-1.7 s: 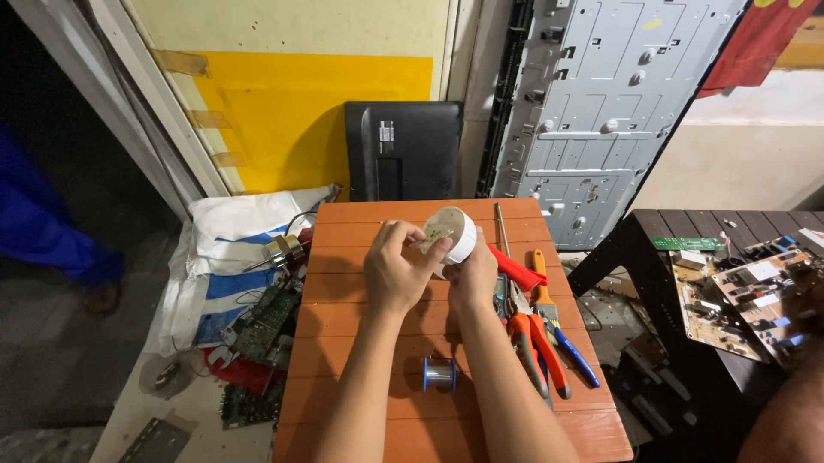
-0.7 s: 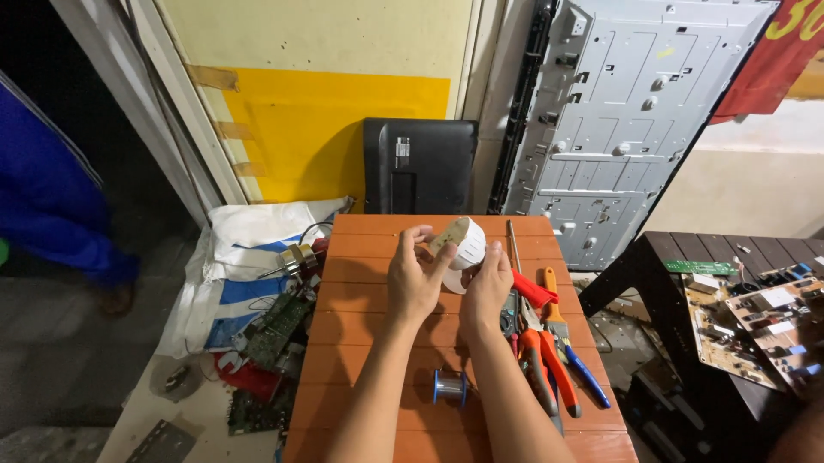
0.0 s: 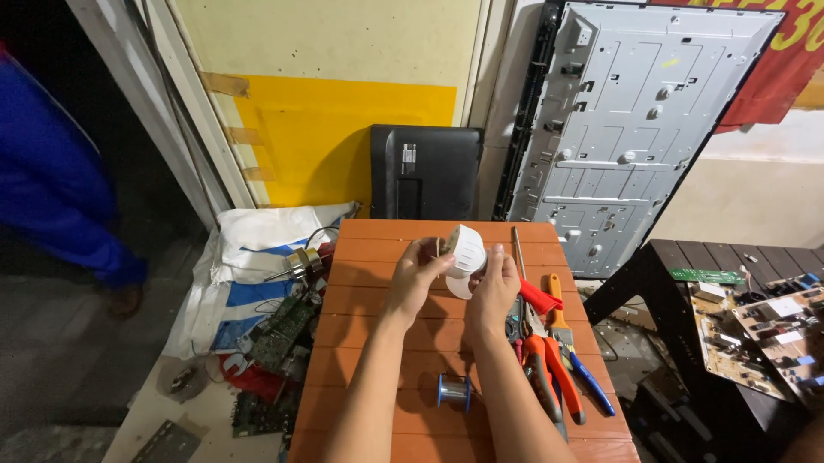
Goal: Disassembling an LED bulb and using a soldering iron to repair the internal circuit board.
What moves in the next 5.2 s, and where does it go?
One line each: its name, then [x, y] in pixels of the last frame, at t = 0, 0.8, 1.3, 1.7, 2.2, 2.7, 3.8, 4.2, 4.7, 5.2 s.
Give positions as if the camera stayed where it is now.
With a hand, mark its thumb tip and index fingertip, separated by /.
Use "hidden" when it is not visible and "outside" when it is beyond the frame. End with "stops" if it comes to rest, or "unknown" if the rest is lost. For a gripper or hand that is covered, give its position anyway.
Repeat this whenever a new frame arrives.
white LED bulb housing: [467, 251] [468, 252] [465, 256] [473, 255] [459, 236] [462, 235] [452, 269] [447, 266] [448, 275] [440, 277]
small square LED circuit board: [445, 247] [444, 249] [436, 271] [438, 270] [436, 262] [431, 246] [453, 249] [461, 246] [450, 242] [447, 250]
left hand: [459, 254]/[447, 242] [452, 262]/[440, 229] [442, 243]/[443, 252] [433, 241]/[438, 252] [428, 239]/[427, 238] [442, 247]/[428, 231] [436, 251]/[432, 230] [462, 273]/[449, 234] [447, 248]/[431, 230] [444, 253]/[431, 233]
right hand: [503, 244]/[485, 257] [507, 247]/[493, 242] [505, 248]/[495, 238] [502, 248]/[493, 242] [502, 252]/[508, 244] [447, 259]/[448, 260] [469, 254]/[460, 258] [472, 251]/[467, 248] [466, 250]/[463, 254] [451, 256]/[454, 243]

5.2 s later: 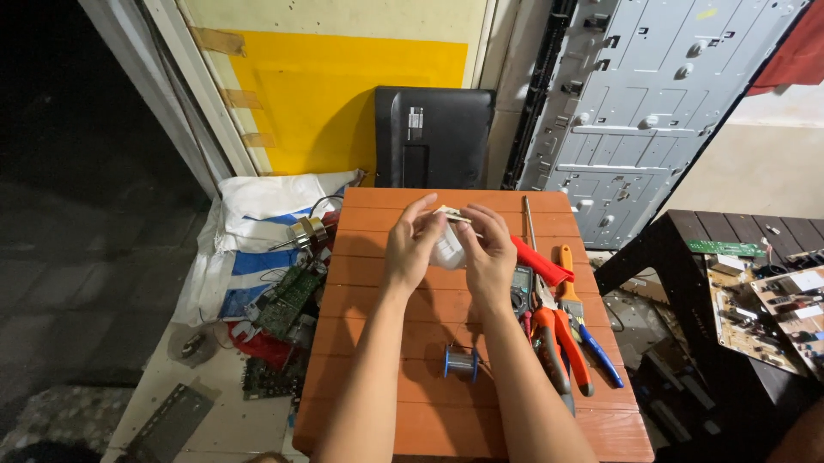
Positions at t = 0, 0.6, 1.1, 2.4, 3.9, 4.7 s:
white LED bulb housing: [447, 244] [450, 249] [446, 250] [447, 243] [435, 247] [432, 254]
small square LED circuit board: [455, 216] [464, 219] [465, 216] [457, 221] [443, 233] [440, 241]
left hand: [451, 220]/[437, 198] [439, 230]/[445, 206] [436, 227]/[453, 206] [449, 237]/[444, 226] [398, 239]/[392, 211] outside
right hand: [459, 223]/[462, 209] [476, 215]/[482, 204] [488, 213]/[474, 221] [476, 230]/[488, 218] [471, 242]/[479, 227] [470, 252]/[470, 232]

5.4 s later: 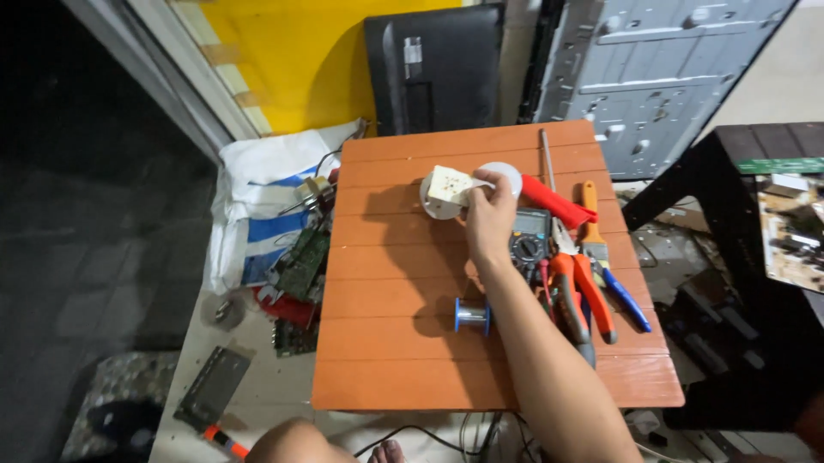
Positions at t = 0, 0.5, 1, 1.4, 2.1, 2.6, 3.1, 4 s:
white LED bulb housing: [440, 197] [438, 193] [433, 185] [433, 185] [433, 185] [433, 185] [424, 213] [421, 217]
small square LED circuit board: [449, 185] [445, 183] [437, 198] [436, 221] [436, 221] [433, 208] [428, 196] [421, 196]
orange and black soldering iron: hidden hidden hidden [288, 273] [526, 163] [466, 172] [448, 175] [442, 179]
right hand: [478, 194]/[479, 173] [473, 189]/[474, 171] [463, 173]/[462, 170] [450, 201]/[449, 176] [504, 178]/[506, 149] [449, 205]/[456, 169] [430, 213]/[443, 174] [436, 207]/[429, 193]

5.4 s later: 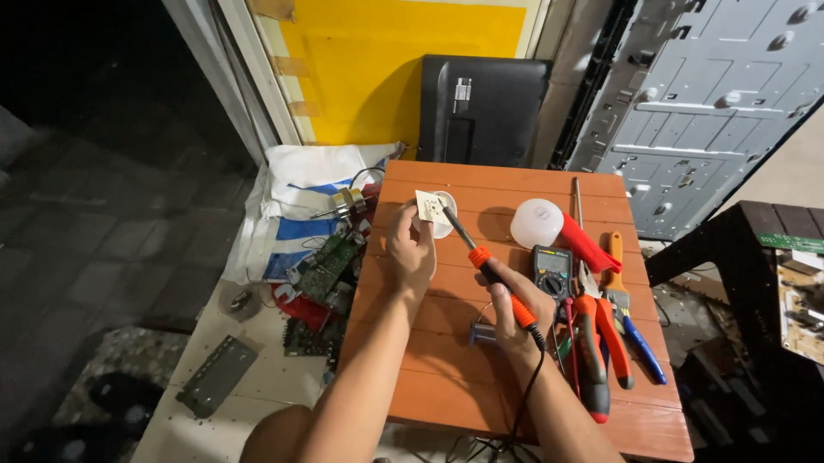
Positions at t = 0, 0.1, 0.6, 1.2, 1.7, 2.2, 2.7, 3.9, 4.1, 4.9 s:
white LED bulb housing: [440, 215] [442, 216] [442, 208] [445, 205] [446, 205] [430, 202] [433, 201] [425, 199] [424, 199] [415, 201]
orange and black soldering iron: [489, 268] [489, 270] [484, 276] [484, 276] [483, 277] [482, 276] [482, 276] [474, 276] stops
right hand: [497, 283]/[489, 259] [495, 285]/[488, 262] [491, 289]/[482, 268] [491, 290]/[481, 270] [489, 287]/[479, 268] [486, 288]/[477, 268] [488, 288]/[478, 269] [474, 294]/[468, 274] stops

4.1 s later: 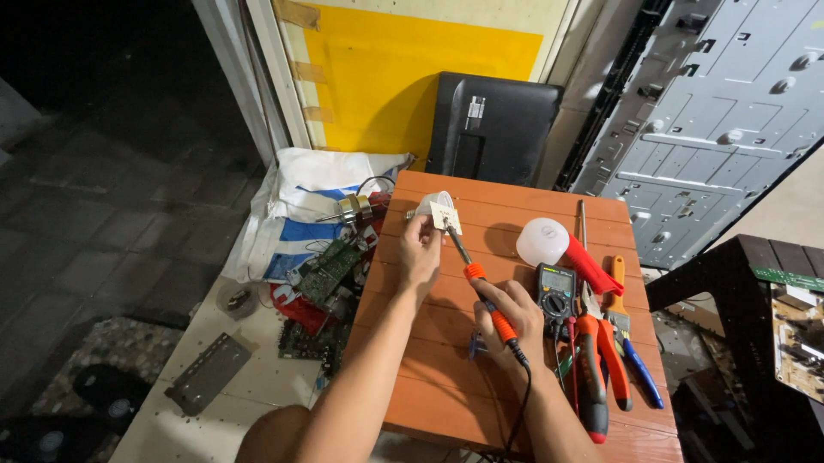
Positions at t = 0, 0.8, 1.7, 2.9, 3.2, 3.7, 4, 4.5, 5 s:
white LED bulb housing: [434, 207] [425, 209] [431, 209] [437, 205] [436, 205] [436, 207] [435, 209] [446, 208] [453, 205]
small square LED circuit board: [445, 219] [443, 220] [449, 224] [450, 224] [455, 225] [460, 227] [462, 226] [456, 235] [455, 226]
orange and black soldering iron: [482, 286] [480, 286] [481, 286] [504, 269] [522, 263] [517, 265] [516, 266] [484, 216] [481, 216]
left hand: [436, 232]/[440, 223] [437, 229]/[441, 226] [441, 215]/[438, 228] [427, 211]/[438, 221] [446, 243]/[445, 226] [453, 238]/[450, 226] [451, 238]/[447, 227] [441, 230]/[440, 227] [444, 236]/[445, 221]
right hand: [481, 303]/[474, 282] [478, 304]/[471, 285] [480, 303]/[471, 284] [498, 284]/[497, 259] [517, 277]/[516, 255] [515, 276]/[514, 256] [514, 277]/[516, 256] [456, 252]/[477, 204] [457, 253]/[473, 204]

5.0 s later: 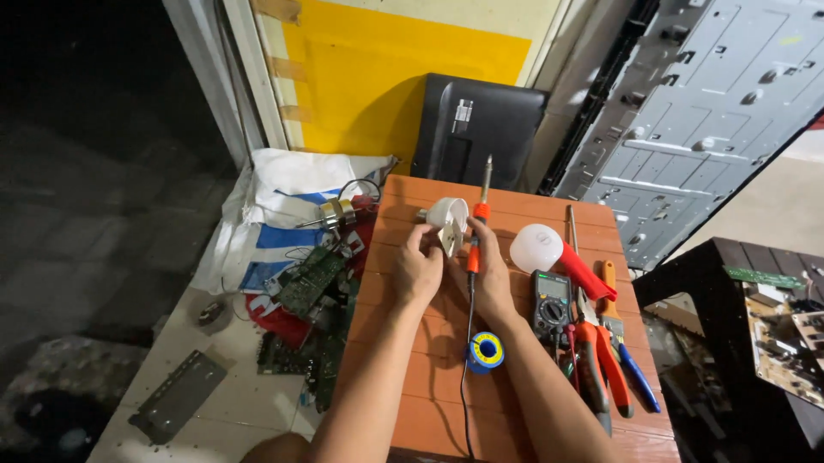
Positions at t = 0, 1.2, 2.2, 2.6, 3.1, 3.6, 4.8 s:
small square LED circuit board: [449, 237] [430, 229] stops
orange and black soldering iron: [478, 226] [520, 264] [499, 276] [497, 276] [492, 278] [492, 278] [490, 285]
left hand: [437, 246]/[437, 231] [420, 237]/[419, 233] [424, 235]/[424, 229] [425, 234]/[426, 227] [421, 236]/[423, 227] stops
right hand: [453, 264]/[469, 215] [531, 269]/[522, 249] [507, 276]/[498, 262] [505, 277]/[496, 262] [498, 280]/[489, 266] [497, 282]/[488, 267] [492, 286]/[486, 274]

